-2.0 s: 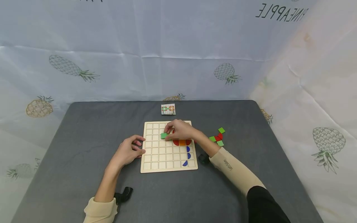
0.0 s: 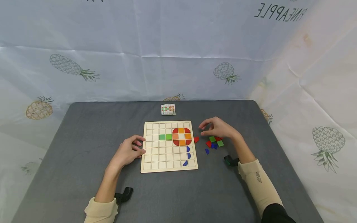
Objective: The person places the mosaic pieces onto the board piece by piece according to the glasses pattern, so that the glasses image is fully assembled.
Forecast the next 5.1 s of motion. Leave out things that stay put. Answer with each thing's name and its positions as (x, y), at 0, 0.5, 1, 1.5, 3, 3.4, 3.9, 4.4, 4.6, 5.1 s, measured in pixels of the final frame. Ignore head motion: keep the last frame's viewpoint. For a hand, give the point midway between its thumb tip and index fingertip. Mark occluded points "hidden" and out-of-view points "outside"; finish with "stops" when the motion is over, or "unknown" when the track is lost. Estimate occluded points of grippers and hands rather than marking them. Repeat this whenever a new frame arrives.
red quarter-circle tile: (196, 140) (197, 139) (197, 140) (198, 137) (164, 130) (162, 132) stops
right hand: (201, 133) (197, 141) (197, 142) (197, 140) (163, 128) (159, 129) (160, 131) (169, 127) (179, 126) (202, 128)

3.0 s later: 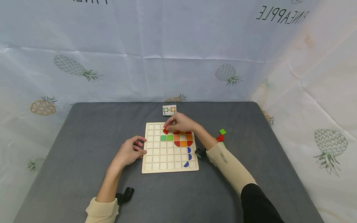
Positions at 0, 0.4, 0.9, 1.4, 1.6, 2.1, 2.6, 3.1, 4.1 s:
green square tile: (223, 132) (223, 132) (223, 132) (223, 132) (223, 132) (223, 132) (223, 132) (222, 132) (214, 126)
right hand: (165, 129) (160, 130) (161, 132) (170, 128) (180, 127) (203, 129) (219, 132) (223, 133) (215, 128)

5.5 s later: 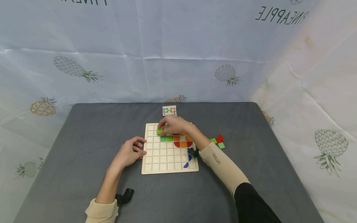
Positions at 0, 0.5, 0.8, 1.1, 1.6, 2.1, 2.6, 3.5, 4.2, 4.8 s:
red quarter-circle tile: (221, 138) (221, 138) (221, 138) (221, 138) (221, 138) (221, 138) (221, 138) (221, 137) (221, 136) (205, 131)
right hand: (158, 134) (155, 135) (157, 134) (164, 132) (186, 130) (212, 136) (222, 140) (222, 139) (222, 138) (207, 134)

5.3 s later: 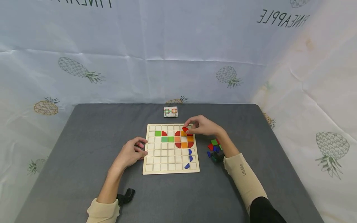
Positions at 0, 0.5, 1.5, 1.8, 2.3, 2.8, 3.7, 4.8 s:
red quarter-circle tile: (185, 129) (173, 131) (152, 133) stops
right hand: (186, 131) (172, 132) (150, 134) (150, 134) (151, 133) (163, 130) (201, 134) (216, 144)

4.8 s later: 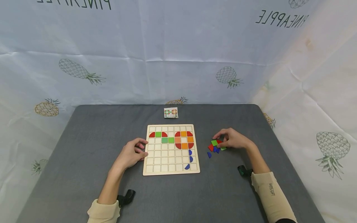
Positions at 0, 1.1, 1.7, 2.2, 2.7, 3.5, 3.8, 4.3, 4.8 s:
green square tile: (214, 143) (208, 138) (185, 133) (165, 136) (153, 140) stops
right hand: (216, 144) (210, 140) (186, 136) (165, 138) (153, 142) (151, 140) (151, 139) (160, 137) (186, 137)

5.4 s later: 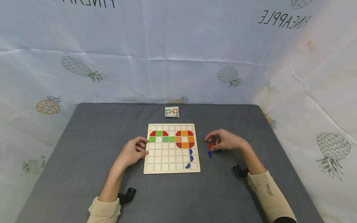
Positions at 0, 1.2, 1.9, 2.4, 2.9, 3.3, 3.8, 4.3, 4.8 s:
red quarter-circle tile: (211, 147) (211, 146) (200, 139) (185, 137) (167, 136) (160, 139) (154, 144) stops
right hand: (208, 147) (210, 149) (198, 142) (182, 139) (168, 135) (159, 139) (150, 144) stops

